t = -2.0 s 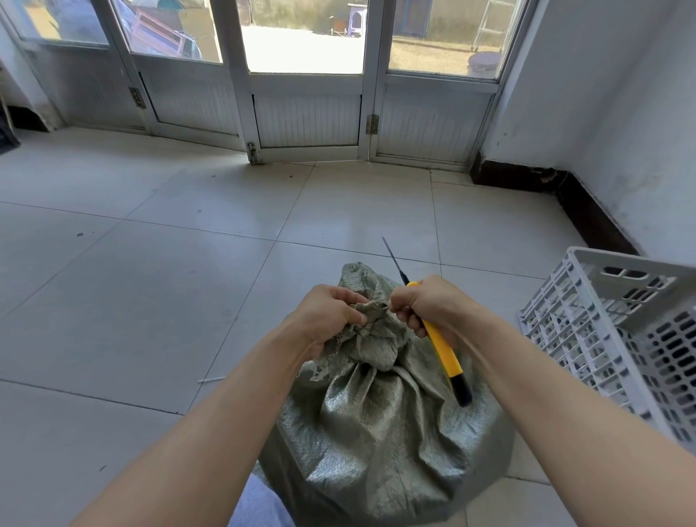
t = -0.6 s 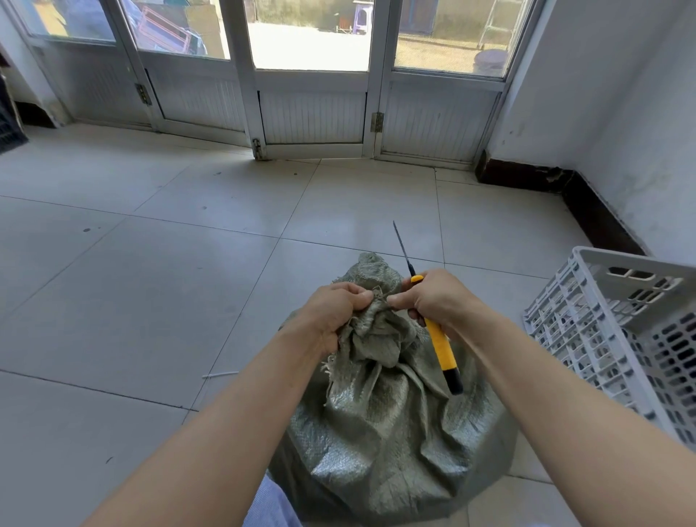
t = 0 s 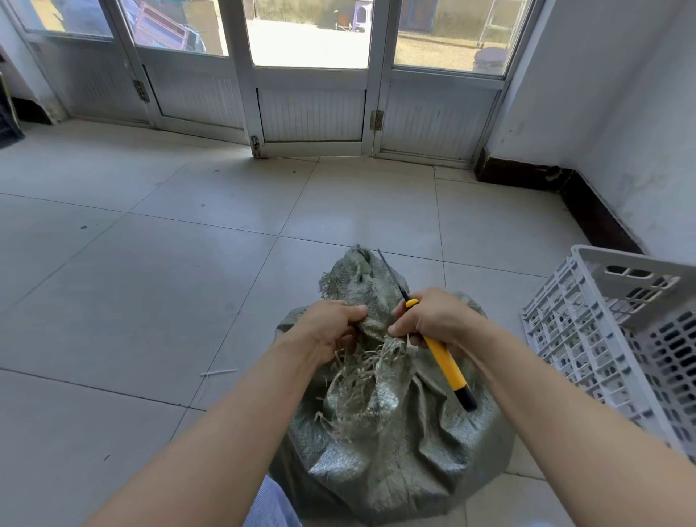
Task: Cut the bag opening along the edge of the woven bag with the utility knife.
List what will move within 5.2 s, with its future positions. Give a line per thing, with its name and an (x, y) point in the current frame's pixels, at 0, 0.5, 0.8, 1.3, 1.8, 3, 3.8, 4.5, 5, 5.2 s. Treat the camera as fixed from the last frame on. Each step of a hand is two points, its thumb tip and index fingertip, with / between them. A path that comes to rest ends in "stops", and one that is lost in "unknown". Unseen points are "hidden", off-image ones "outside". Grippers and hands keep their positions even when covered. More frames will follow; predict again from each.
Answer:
yellow and black utility knife: (431, 339) (426, 341) (431, 348) (426, 326) (428, 324) (430, 324) (456, 307) (463, 306) (450, 321) (450, 314)
left hand: (369, 310)/(368, 315) (373, 310)/(383, 310) (359, 310)/(349, 304) (383, 305)/(386, 302) (390, 312)/(380, 306) (373, 302)/(372, 295) (363, 306)/(364, 277) (360, 309)/(364, 281) (359, 311)/(361, 290) (356, 303)/(362, 288)
right hand: (391, 335)/(396, 321) (381, 327)/(388, 315) (386, 343)/(391, 328) (387, 296)/(393, 299) (386, 304)/(393, 308) (383, 296)/(395, 297) (386, 292)/(424, 302) (385, 297)/(425, 303) (380, 296)/(419, 314) (376, 287)/(416, 302)

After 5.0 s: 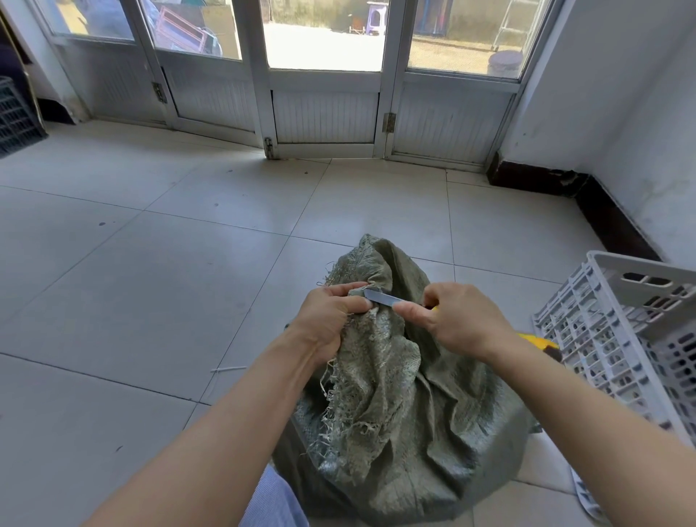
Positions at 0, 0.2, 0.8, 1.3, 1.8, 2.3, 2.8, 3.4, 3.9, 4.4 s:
yellow and black utility knife: (462, 323) (462, 316) (432, 328) (431, 354) (443, 321) (427, 314) (443, 303) (450, 306) (435, 304) (436, 312)
left hand: (370, 311)/(373, 290) (368, 303)/(374, 288) (369, 300)/(374, 299) (379, 303)/(385, 300) (354, 303)/(367, 280) (379, 318)/(387, 302) (373, 313)/(390, 307) (391, 293)/(391, 306) (373, 299)/(391, 292) (379, 303)/(394, 294)
right hand: (392, 296)/(431, 316) (389, 287)/(428, 303) (380, 284)/(419, 313) (386, 288)/(402, 324) (397, 251)/(410, 292) (382, 283)/(390, 291) (394, 275)/(409, 262) (413, 292)/(419, 283) (384, 281)/(397, 279) (386, 279)/(394, 284)

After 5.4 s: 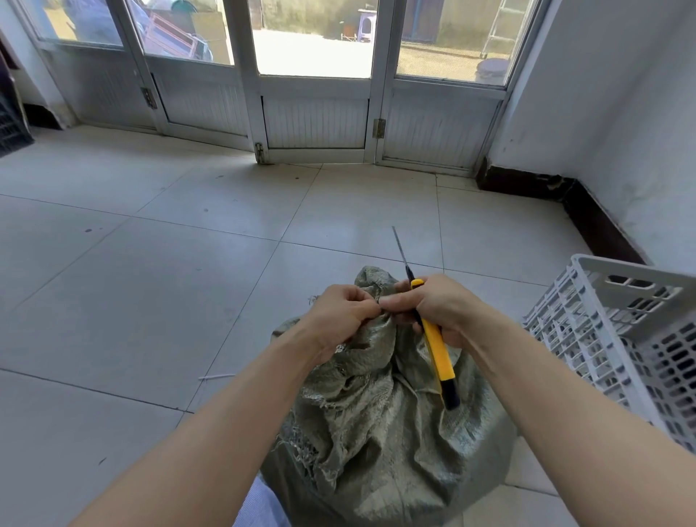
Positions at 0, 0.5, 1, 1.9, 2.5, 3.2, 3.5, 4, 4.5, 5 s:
yellow and black utility knife: (428, 326) (428, 320) (425, 318) (463, 302) (474, 306) (472, 309) (472, 305) (471, 307) (474, 308) (440, 353)
left hand: (381, 310)/(378, 311) (404, 305)/(390, 305) (361, 310)/(382, 306) (362, 291)/(353, 283) (360, 288)/(350, 284) (360, 289)/(349, 284) (361, 291)/(351, 286) (356, 289)/(346, 285) (358, 291)/(347, 287) (350, 289)/(343, 289)
right hand: (381, 306)/(391, 297) (392, 305)/(390, 296) (379, 305)/(387, 292) (406, 282)/(439, 304) (400, 306)/(442, 311) (397, 303)/(443, 314) (394, 304)/(440, 315) (393, 306)/(441, 316) (393, 305)/(441, 314) (376, 300)/(417, 335)

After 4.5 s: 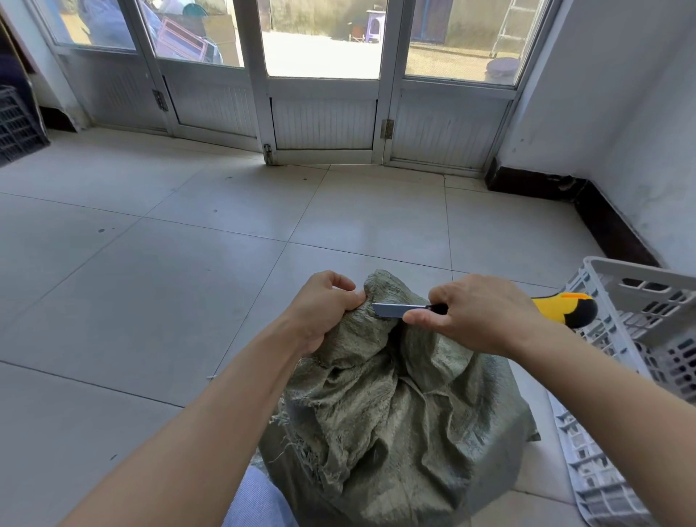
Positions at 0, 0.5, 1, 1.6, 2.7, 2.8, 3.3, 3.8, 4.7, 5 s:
yellow and black utility knife: (484, 311) (449, 356) (433, 357) (444, 328) (416, 310) (414, 313) (416, 310) (417, 317) (429, 327) (436, 322)
left hand: (366, 293)/(356, 288) (358, 290)/(351, 291) (357, 284)/(351, 285) (351, 284)/(345, 282) (355, 281)/(343, 273) (356, 284)/(347, 269) (364, 280)/(361, 274) (377, 296)/(368, 296) (381, 293)/(371, 302) (372, 325)/(387, 315)
right hand: (401, 308)/(450, 316) (385, 302)/(425, 338) (382, 285)/(410, 331) (375, 285)/(413, 320) (366, 269)/(378, 278) (357, 272)/(373, 284) (379, 283)/(382, 288) (380, 293)/(385, 297) (388, 308)/(394, 305) (389, 274)/(396, 293)

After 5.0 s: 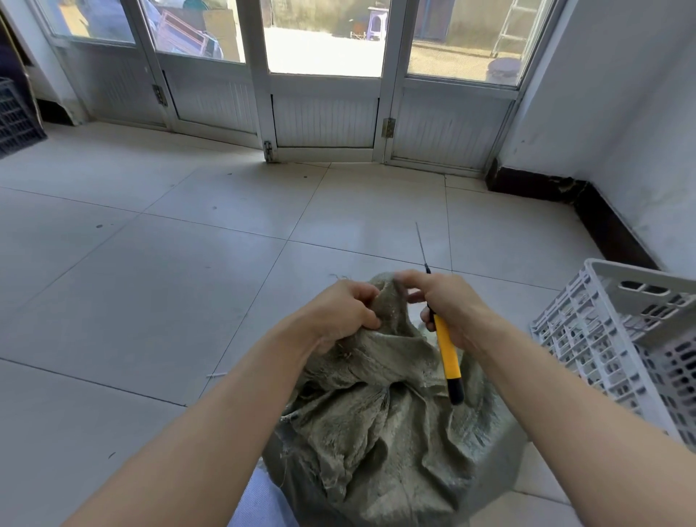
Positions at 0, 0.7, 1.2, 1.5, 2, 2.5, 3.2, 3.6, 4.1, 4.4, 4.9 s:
yellow and black utility knife: (440, 324) (454, 297) (438, 307) (434, 306) (433, 318) (433, 317) (445, 328) (473, 329) (482, 326) (485, 327) (483, 320)
left hand: (376, 326)/(392, 316) (375, 307)/(375, 307) (391, 302)/(394, 309) (386, 305)/(388, 312) (386, 295)/(399, 287) (400, 301)/(390, 288) (392, 306)/(399, 297) (380, 298)/(389, 286) (374, 298)/(380, 284) (377, 299)/(379, 286) (379, 291)/(378, 280)
right hand: (394, 275)/(400, 294) (405, 262)/(425, 268) (401, 294)/(398, 290) (401, 294)/(394, 287) (395, 281)/(393, 286) (405, 288)/(410, 285) (403, 293)/(406, 301) (426, 316)/(441, 325) (427, 315)/(443, 321) (429, 313)/(444, 319) (426, 305)/(439, 312)

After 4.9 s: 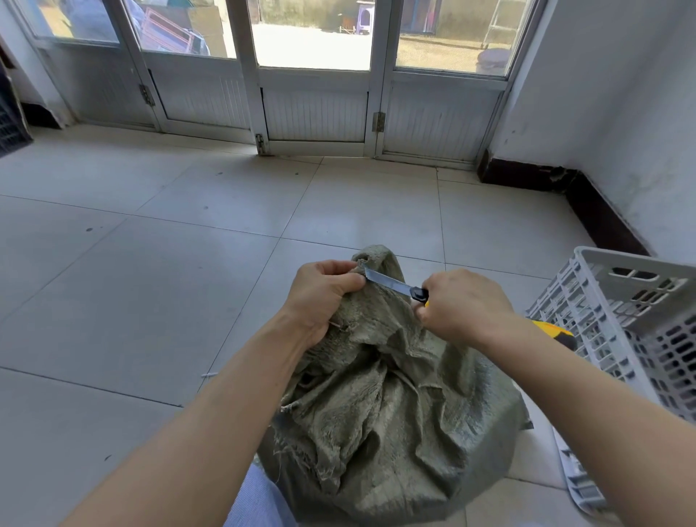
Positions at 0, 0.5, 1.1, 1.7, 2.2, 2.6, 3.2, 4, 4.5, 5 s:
green woven bag: (391, 398) (391, 400) (390, 398) (389, 404) (391, 402) (393, 398) (399, 362) (400, 384) stops
yellow and black utility knife: (470, 309) (475, 304) (466, 308) (435, 310) (437, 309) (446, 308) (468, 202) (453, 272) (456, 282) (466, 269)
left hand: (366, 284)/(365, 273) (365, 289)/(365, 277) (367, 285)/(363, 274) (388, 282)/(388, 289) (384, 290)/(384, 282) (402, 267)/(390, 272) (410, 198)/(401, 201) (398, 257)/(407, 264) (402, 276)/(400, 276) (381, 259)/(387, 265)
right hand: (413, 296)/(426, 303) (418, 290)/(426, 295) (407, 289)/(429, 300) (400, 286)/(399, 291) (394, 286)/(406, 279) (394, 285)/(406, 288) (432, 194)/(421, 195) (406, 262)/(409, 259) (413, 277)/(411, 272) (417, 254)/(445, 276)

